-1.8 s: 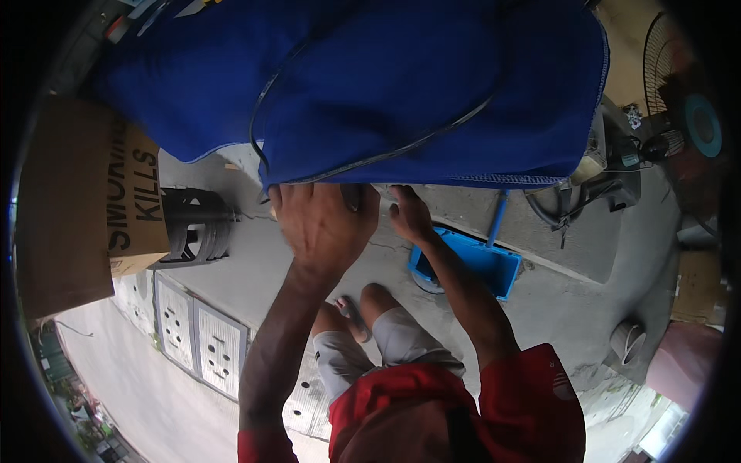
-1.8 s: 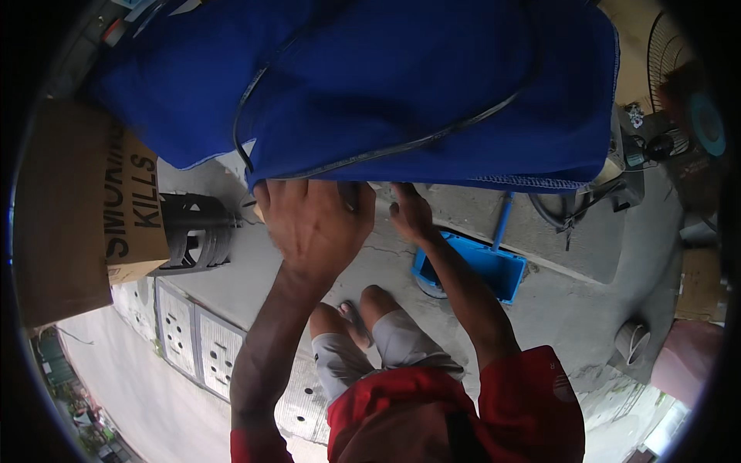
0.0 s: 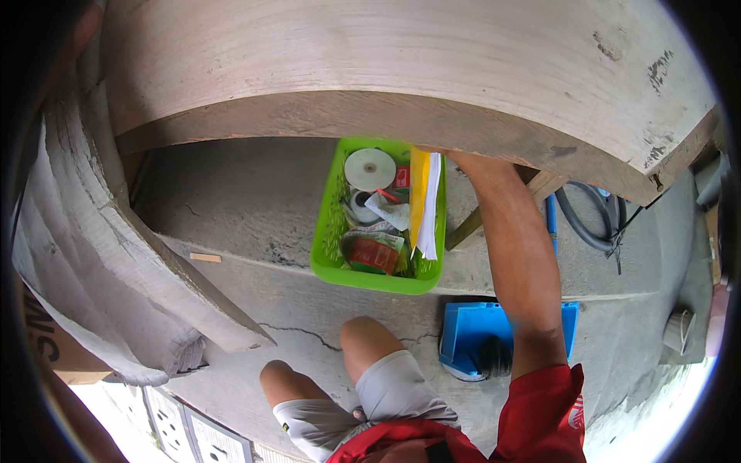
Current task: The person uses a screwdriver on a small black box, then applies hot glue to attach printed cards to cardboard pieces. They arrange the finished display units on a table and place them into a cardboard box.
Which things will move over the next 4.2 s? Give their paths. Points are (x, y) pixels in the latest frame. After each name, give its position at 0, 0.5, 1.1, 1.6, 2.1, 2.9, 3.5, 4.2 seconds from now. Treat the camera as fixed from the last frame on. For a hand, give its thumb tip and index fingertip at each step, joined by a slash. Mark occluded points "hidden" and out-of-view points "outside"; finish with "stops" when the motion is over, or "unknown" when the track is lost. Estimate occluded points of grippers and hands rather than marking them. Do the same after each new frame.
stack of yellow and white papers: (425, 201) (425, 201) (444, 188) (439, 186) (398, 210) hidden hidden hidden
right hand: (417, 86)/(416, 77) (379, 204)/(377, 195) (401, 272)/(398, 266) (400, 257)/(404, 246) (497, 298)/(483, 273) unknown

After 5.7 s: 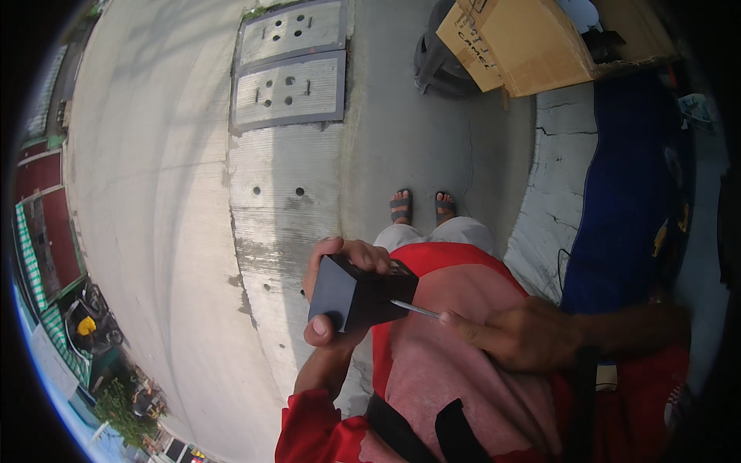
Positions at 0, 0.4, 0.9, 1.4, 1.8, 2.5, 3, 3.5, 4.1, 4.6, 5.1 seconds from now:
small black box: (360, 293) (351, 272) (339, 260) (348, 273) (386, 286) (397, 281) (374, 259) (377, 258) (361, 246) (355, 260) (374, 251)
yellow-handled screwdriver: (442, 316) (439, 301) (465, 327) (445, 323) (446, 324) (449, 317) (447, 305) (458, 308) (456, 327) (449, 320) (448, 307)
left hand: (310, 339)/(335, 236) (282, 303)/(321, 205) (271, 271)/(314, 198) (288, 290)/(337, 205) (377, 321)/(410, 237) (392, 306)/(420, 227) (327, 273)/(376, 186) (341, 298)/(406, 191) (270, 254)/(347, 163) (295, 299)/(367, 184) (321, 277)/(383, 181)
right hand: (486, 342)/(448, 321) (468, 322)/(441, 305) (513, 348)/(472, 328) (497, 352)/(454, 323) (495, 356)/(455, 329) (492, 350)/(451, 315) (479, 333)/(451, 306) (502, 350)/(467, 311) (513, 375)/(487, 346) (506, 368)/(460, 327) (500, 363)/(451, 308)

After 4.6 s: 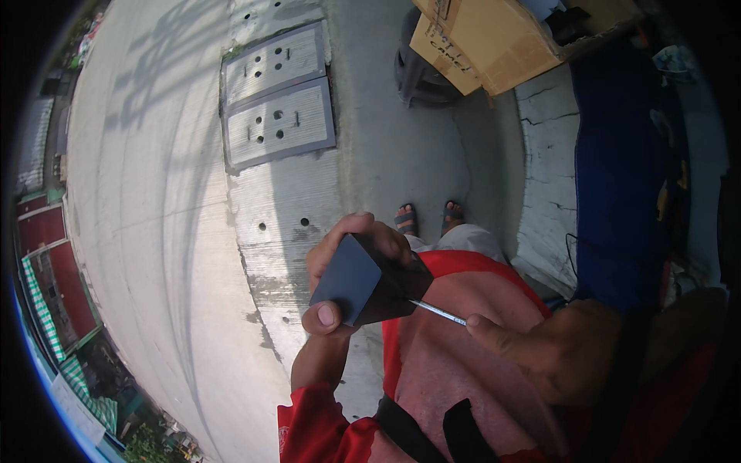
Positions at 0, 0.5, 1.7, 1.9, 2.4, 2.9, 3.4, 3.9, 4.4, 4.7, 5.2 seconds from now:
small black box: (368, 281) (385, 270) (394, 243) (409, 234) (394, 249) (415, 262) (403, 247) (361, 263) (355, 274) (360, 276) (382, 273)
yellow-handled screwdriver: (465, 323) (463, 311) (466, 286) (484, 272) (494, 295) (482, 301) (422, 252) (448, 283) (451, 301) stops
left hand: (318, 325)/(369, 209) (339, 301)/(383, 203) (316, 263)/(365, 171) (332, 240)/(375, 160) (323, 247)/(374, 182) (382, 280)/(414, 200) (335, 232)/(382, 188) (305, 274)/(333, 205) (325, 302)/(355, 212) (332, 306)/(365, 213) (351, 293)/(376, 214)
right hand: (528, 359)/(477, 328) (521, 355)/(466, 311) (503, 315)/(472, 291) (515, 299)/(490, 273) (540, 326)/(504, 299) (532, 335)/(487, 297) (469, 282)/(429, 244) (513, 309)/(459, 281) (515, 320)/(449, 298) (523, 323)/(460, 298) (516, 333)/(472, 305)

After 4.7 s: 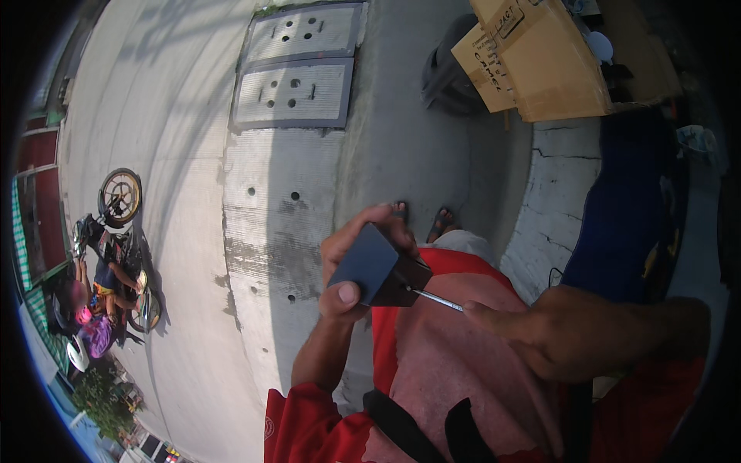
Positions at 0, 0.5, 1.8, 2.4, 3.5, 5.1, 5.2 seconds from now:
small black box: (377, 269) (396, 269) (405, 264) (409, 261) (417, 253) (379, 284) (379, 286)
yellow-handled screwdriver: (463, 309) (454, 307) (452, 305) (454, 300) (463, 243) (449, 325) (448, 327)
left hand: (345, 295)/(393, 204) (363, 284)/(399, 208) (363, 273)/(401, 203) (350, 253)/(394, 203) (377, 261)/(390, 196) (309, 299)/(352, 214) (312, 305)/(355, 218)
right hand: (523, 344)/(469, 309) (509, 352)/(470, 317) (483, 337)/(454, 309) (479, 330)/(453, 303) (452, 269)/(465, 258) (495, 360)/(456, 327) (494, 360)/(454, 329)

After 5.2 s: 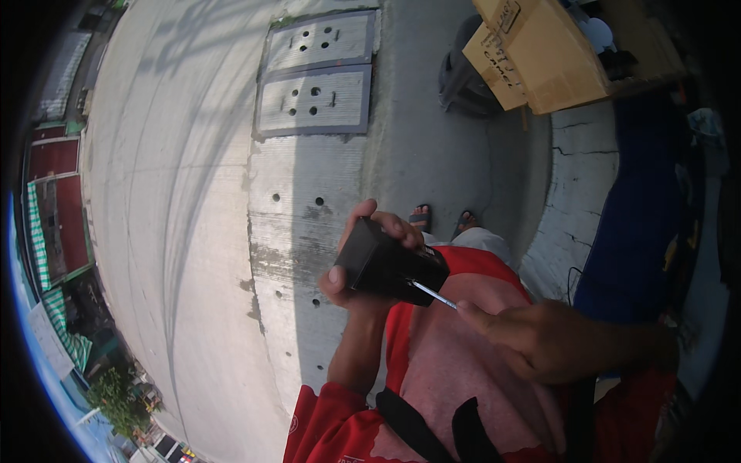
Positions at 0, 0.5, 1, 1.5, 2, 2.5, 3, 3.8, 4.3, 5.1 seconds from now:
small black box: (389, 264) (409, 255) (396, 258) (376, 261) (371, 273) (411, 275) (405, 254) (388, 228) stops
yellow-handled screwdriver: (459, 308) (478, 297) (491, 278) (478, 324) (470, 326) (476, 328) (473, 312) (466, 292) stops
left hand: (323, 281)/(366, 198) (336, 248)/(387, 187) (319, 265)/(356, 195) (321, 267)/(357, 208) (331, 288)/(366, 218) (405, 297)/(432, 244) (390, 273)/(422, 220) (345, 231)/(388, 173) (329, 225)/(371, 173) (320, 233)/(367, 178)
right hand: (506, 345)/(465, 309) (492, 322)/(468, 287) (520, 316)/(500, 274) (533, 369)/(508, 336) (530, 375)/(497, 339) (519, 374)/(489, 340) (517, 356)/(487, 321) (507, 336)/(479, 299) (502, 332)/(471, 291) (507, 333)/(481, 302)

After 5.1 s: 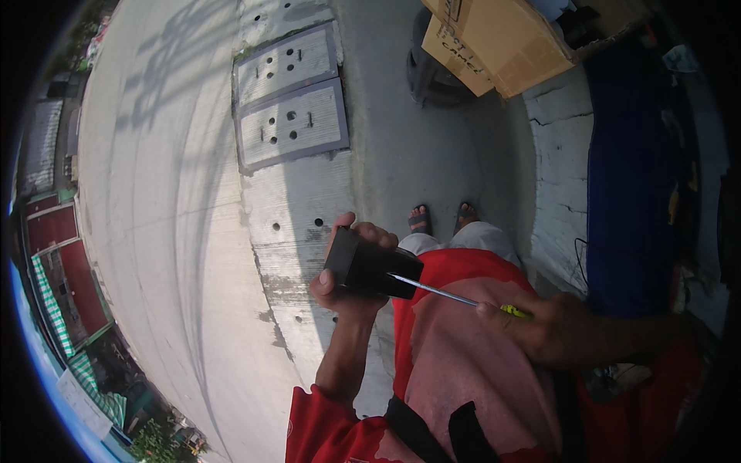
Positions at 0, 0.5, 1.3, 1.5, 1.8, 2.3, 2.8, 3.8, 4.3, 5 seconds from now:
small black box: (373, 265) (377, 261) (378, 253) (413, 252) (388, 255) (394, 250) (406, 259) (403, 236) (359, 249) (387, 239)
yellow-handled screwdriver: (464, 300) (465, 296) (457, 279) (454, 224) (471, 249) (487, 241) (489, 243) (500, 276) (512, 239) (500, 261)
left hand: (313, 279)/(346, 215) (315, 267)/(348, 210) (319, 246)/(359, 197) (349, 244)/(389, 195) (319, 254)/(358, 196) (326, 251)/(372, 189) (363, 263)/(415, 200) (423, 239)/(420, 243) (358, 227)/(356, 239) (421, 245)/(417, 226)
right hand: (512, 336)/(480, 312) (511, 324)/(482, 303) (499, 309)/(469, 290) (499, 287)/(474, 250) (531, 293)/(502, 259) (543, 277)/(513, 250) (541, 277)/(509, 243) (538, 309)/(523, 280) (553, 287)/(542, 250) (536, 291)/(524, 264)

